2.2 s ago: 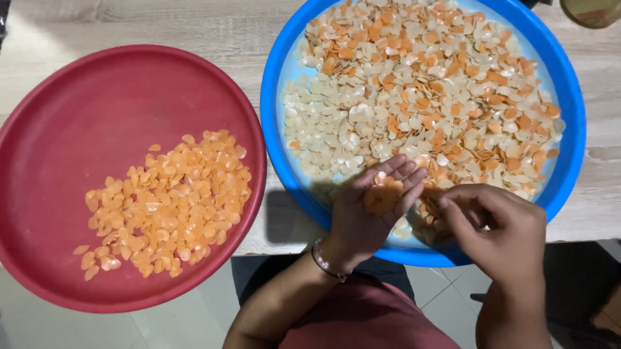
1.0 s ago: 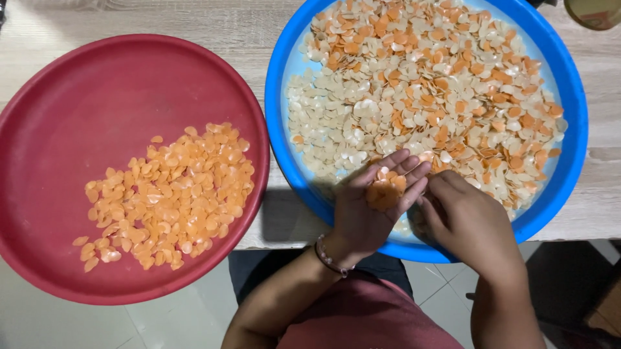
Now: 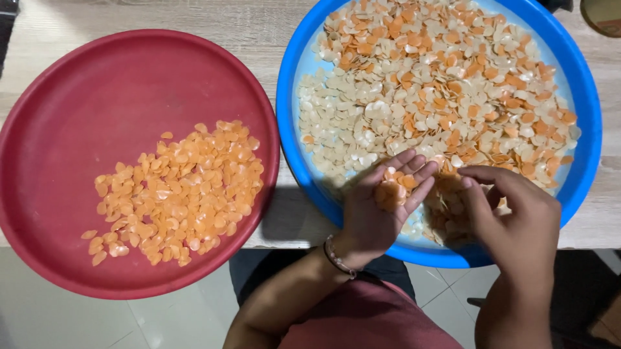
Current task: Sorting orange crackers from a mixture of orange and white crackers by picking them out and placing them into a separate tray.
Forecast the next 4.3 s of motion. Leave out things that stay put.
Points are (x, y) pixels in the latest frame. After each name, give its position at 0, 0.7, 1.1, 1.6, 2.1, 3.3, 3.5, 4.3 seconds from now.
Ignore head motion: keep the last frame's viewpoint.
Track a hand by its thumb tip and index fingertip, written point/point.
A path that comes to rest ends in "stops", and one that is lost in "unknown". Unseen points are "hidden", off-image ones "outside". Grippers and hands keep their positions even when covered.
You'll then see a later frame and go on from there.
handful of orange crackers: (394, 189) (390, 187) (387, 187) (385, 184) (379, 182) stops
left hand: (387, 167)/(414, 152) (401, 175)/(409, 150) (375, 157)/(400, 147) (374, 158)/(398, 145) (369, 161)/(388, 143) (360, 162)/(381, 147) stops
right hand: (467, 180)/(461, 176) (446, 180)/(448, 173) (438, 177)/(437, 165) (435, 187)/(435, 177) (428, 163)/(421, 164) (411, 198)/(401, 181) (413, 194)/(405, 178) (405, 199)/(417, 197)

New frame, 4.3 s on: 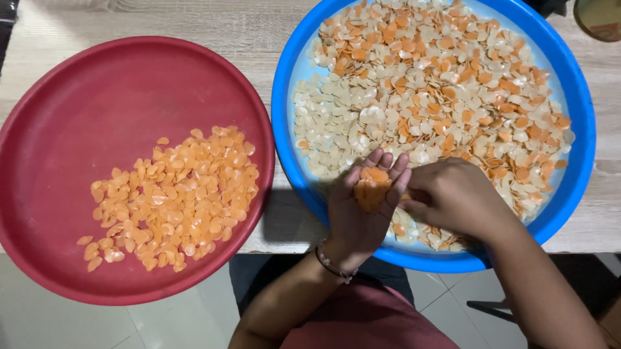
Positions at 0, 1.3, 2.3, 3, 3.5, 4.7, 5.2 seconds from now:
right hand: (401, 204)/(413, 202) (410, 212)/(414, 205) (408, 198)/(416, 199) (415, 195)/(418, 189) (401, 221)/(398, 215) (444, 231)/(428, 223) (446, 230)/(439, 236)

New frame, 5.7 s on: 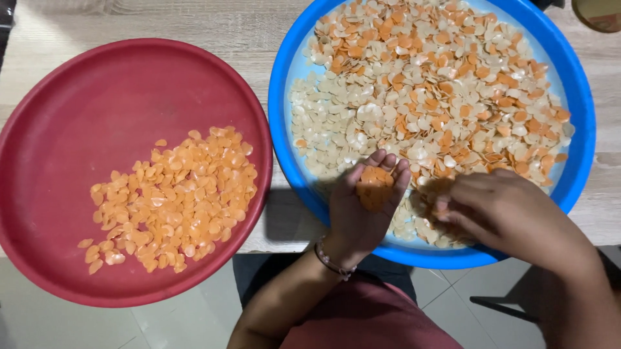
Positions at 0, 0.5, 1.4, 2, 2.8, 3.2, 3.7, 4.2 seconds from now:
left hand: (363, 164)/(380, 156) (370, 163)/(386, 158) (363, 165)/(382, 155) (373, 164)/(395, 157) (369, 163)/(396, 147) (410, 199)/(394, 187) (364, 161)/(385, 143) (360, 167)/(385, 151)
right hand: (438, 214)/(438, 213) (441, 199)/(436, 190) (437, 215)/(432, 211) (418, 199)/(418, 173) (405, 183)/(392, 166) (390, 175)/(382, 163) (426, 208)/(423, 200) (398, 204)/(392, 200)

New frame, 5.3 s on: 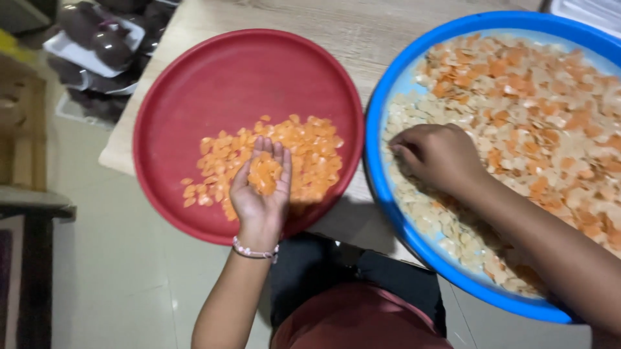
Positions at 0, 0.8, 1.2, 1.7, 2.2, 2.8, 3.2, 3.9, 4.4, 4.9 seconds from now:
handful of orange crackers: (264, 173) (211, 182) (209, 187) hidden hidden hidden hidden hidden hidden hidden
small handful of orange crackers: hidden hidden hidden hidden hidden hidden (438, 202) (422, 184) (429, 185) (429, 186)
left hand: (250, 163)/(259, 141) (191, 172)/(200, 149) (183, 173)/(194, 148) (176, 174)/(189, 151) (224, 131)/(244, 111) (284, 164)/(303, 144) (435, 175)/(458, 163) (412, 163)/(437, 142) (411, 167)/(436, 149) (410, 169)/(437, 150)
right hand: (393, 152)/(394, 146) (468, 173)/(461, 176) (457, 183)/(448, 179) (455, 197)/(449, 191) (458, 198)/(449, 192) (480, 187)/(479, 185) (488, 193)/(485, 185) (483, 185)/(482, 177) (485, 195)/(484, 188) (477, 205)/(481, 194)

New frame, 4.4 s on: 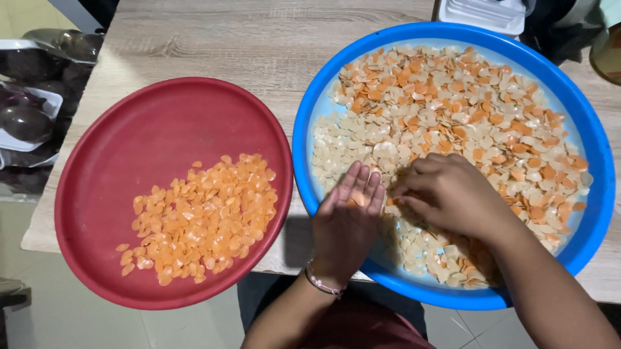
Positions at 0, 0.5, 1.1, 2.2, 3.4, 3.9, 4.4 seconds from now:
small handful of orange crackers: (356, 200) (355, 202) (360, 204) (357, 203) (365, 206) (374, 206) (355, 198)
left hand: (334, 187)/(357, 164) (332, 190)/(356, 165) (344, 187)/(366, 165) (338, 185)/(355, 161) (355, 188)/(380, 165) (362, 190)/(393, 175) (337, 190)/(362, 161)
right hand: (404, 201)/(402, 194) (404, 209)/(406, 198) (400, 199)/(393, 186) (405, 202)/(403, 188) (404, 194)/(401, 187) (397, 196)/(388, 188) (411, 196)/(398, 192)

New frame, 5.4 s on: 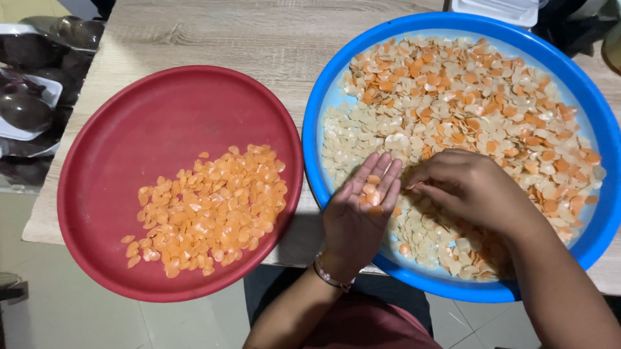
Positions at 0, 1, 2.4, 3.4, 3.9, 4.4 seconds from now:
small handful of orange crackers: (370, 192) (365, 195) (365, 195) (375, 198) (374, 198) (388, 199)
left hand: (353, 181)/(377, 154) (346, 182)/(370, 157) (350, 181)/(373, 155) (359, 183)/(389, 160) (359, 184)/(388, 160) (382, 182)/(414, 167)
right hand: (416, 194)/(407, 185) (399, 216)/(405, 208) (405, 189)/(401, 187) (438, 164)/(421, 151) (444, 154)/(441, 152) (417, 178)/(406, 169)

